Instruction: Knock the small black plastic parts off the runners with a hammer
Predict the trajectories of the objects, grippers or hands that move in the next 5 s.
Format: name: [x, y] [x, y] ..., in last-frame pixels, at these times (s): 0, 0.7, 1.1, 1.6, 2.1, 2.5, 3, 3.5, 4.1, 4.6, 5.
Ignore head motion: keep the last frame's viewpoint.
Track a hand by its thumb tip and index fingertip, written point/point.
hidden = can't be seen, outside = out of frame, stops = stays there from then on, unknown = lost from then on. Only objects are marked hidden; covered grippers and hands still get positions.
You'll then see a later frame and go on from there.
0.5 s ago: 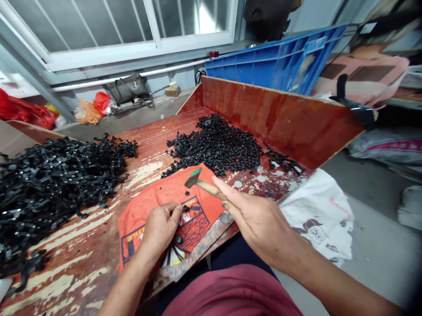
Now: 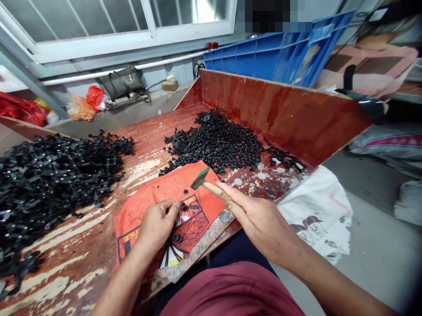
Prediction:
wooden-handled hammer with green head: [228, 198] [231, 195] [230, 198] [216, 186] [214, 196] [219, 182] [222, 205] [217, 213] [229, 223] stops
black plastic runner pieces: [179, 215] [173, 209] [176, 206] [181, 204] [180, 208] [169, 205] [187, 209] [156, 225] [170, 208] [181, 211] [181, 210]
left hand: [180, 204]/[179, 219] [177, 187]/[177, 197] [181, 188]/[177, 201] [181, 188]/[180, 201] [181, 189]/[178, 202] [177, 188]/[177, 202] [163, 199]/[154, 187] [166, 207]/[167, 218] [172, 205]/[177, 211] [178, 205]/[178, 220] [181, 204]/[179, 220]
right hand: [230, 201]/[212, 182] [234, 199]/[217, 182] [232, 200]/[215, 186] [216, 190]/[204, 172] [214, 196]/[203, 180] [217, 192]/[209, 185] [202, 207]/[209, 208] [207, 222]/[205, 221] [229, 230]/[227, 234] [231, 229]/[223, 229] [231, 229]/[222, 226]

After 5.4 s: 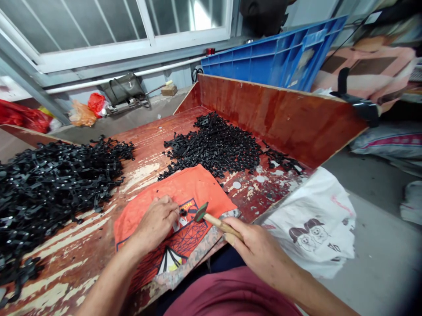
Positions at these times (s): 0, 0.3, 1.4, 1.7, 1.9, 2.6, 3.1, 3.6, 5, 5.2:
wooden-handled hammer with green head: [228, 228] [228, 229] [211, 222] [212, 220] [216, 208] [213, 214] [214, 214] [211, 215] [210, 213] [210, 205]
left hand: [178, 209]/[177, 224] [178, 210]/[177, 224] [178, 208]/[180, 222] [178, 208]/[179, 223] [177, 209]/[178, 225] [178, 208]/[180, 218] [174, 216]/[178, 217] [173, 218]/[178, 216] stops
right hand: [227, 231]/[219, 231] [227, 232]/[221, 231] [216, 220]/[201, 202] [215, 218]/[201, 198] [218, 211]/[203, 192] [218, 216]/[200, 196] [219, 216]/[201, 198] [214, 218]/[197, 200] [212, 216]/[195, 197] [212, 215]/[196, 193]

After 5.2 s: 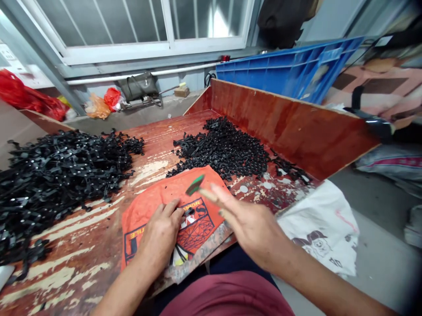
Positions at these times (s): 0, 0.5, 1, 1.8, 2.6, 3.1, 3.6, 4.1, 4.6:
wooden-handled hammer with green head: [223, 204] [229, 201] [235, 197] [241, 200] stops
black plastic runner pieces: [186, 214] [170, 217] [170, 248] [161, 256] [181, 251] [182, 252] [189, 259] [190, 261] [183, 251]
left hand: [180, 218]/[184, 213] [174, 216]/[178, 216] [172, 235]/[176, 236] [166, 252]/[169, 248] [193, 247]/[195, 248] [193, 253]/[196, 255] [197, 249]/[204, 258] [199, 252]/[208, 261] [200, 248]/[198, 244]
right hand: [223, 214]/[208, 192] [229, 205]/[216, 187] [224, 195]/[222, 184] [192, 209]/[193, 214] [197, 236]/[193, 243] [195, 238]/[193, 246] [200, 247]/[195, 253] [203, 246]/[195, 253] [201, 242]/[196, 252]

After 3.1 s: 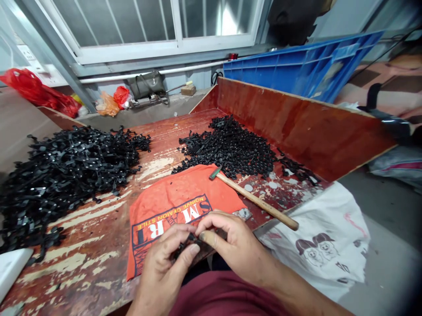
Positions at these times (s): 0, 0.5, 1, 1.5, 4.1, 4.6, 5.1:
black plastic runner pieces: [187, 243] [193, 250] [195, 252] [188, 242] [128, 310] [133, 270] [151, 263]
left hand: [198, 245]/[201, 247] [202, 241]/[208, 250] [204, 244]/[212, 253] [204, 241]/[203, 237] [123, 297]/outside [137, 269]/[141, 259] [154, 265]/[155, 264]
right hand: [200, 231]/[198, 239] [205, 239]/[200, 245] [207, 239]/[200, 244] [206, 235]/[201, 244] [192, 256]/[192, 259] [167, 249]/[168, 254] [166, 253]/[166, 251]

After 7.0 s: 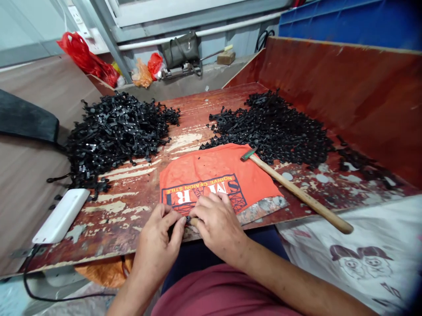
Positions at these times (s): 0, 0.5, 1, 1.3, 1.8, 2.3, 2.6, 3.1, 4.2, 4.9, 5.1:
wooden-handled hammer with green head: [289, 185] [289, 185] [289, 185] [289, 185] [289, 185] [289, 185] [289, 185] [289, 185] [287, 180] [244, 205] [235, 203]
black plastic runner pieces: [181, 221] [176, 222] [180, 225] [183, 224] [182, 226] [184, 222] [178, 201] [188, 196] stops
left hand: [182, 219]/[186, 224] [178, 220]/[181, 227] [182, 222]/[185, 228] [182, 222]/[187, 225] [181, 223]/[186, 229] [185, 219]/[188, 227] [179, 199]/[182, 207] [188, 193]/[188, 203] [187, 192]/[185, 199] stops
right hand: [194, 219]/[194, 223] [192, 221]/[192, 224] [194, 220]/[193, 225] [193, 222]/[190, 223] [199, 221]/[193, 224] [196, 220]/[195, 224] [198, 198]/[198, 203] [200, 195]/[199, 200] [285, 183]/[291, 184] [252, 215]/[233, 204] [248, 212]/[225, 193]

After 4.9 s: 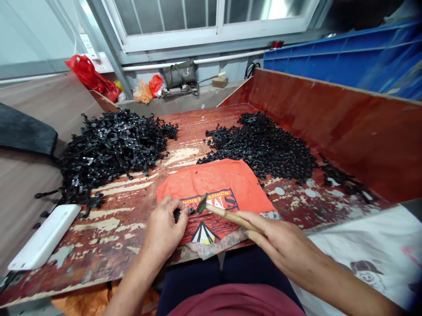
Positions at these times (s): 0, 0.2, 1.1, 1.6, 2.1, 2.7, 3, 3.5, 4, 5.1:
wooden-handled hammer with green head: [243, 222] [236, 221] [240, 213] [234, 225] [243, 220] [243, 222] [240, 217] [232, 223] [240, 215] [233, 220]
right hand: [249, 230]/[230, 219] [246, 228]/[223, 209] [244, 226]/[227, 201] [239, 229]/[220, 208] [246, 224]/[228, 204] [249, 226]/[229, 206] [245, 223]/[226, 202] [239, 226]/[221, 206] [246, 221]/[227, 200] [246, 226]/[225, 204]

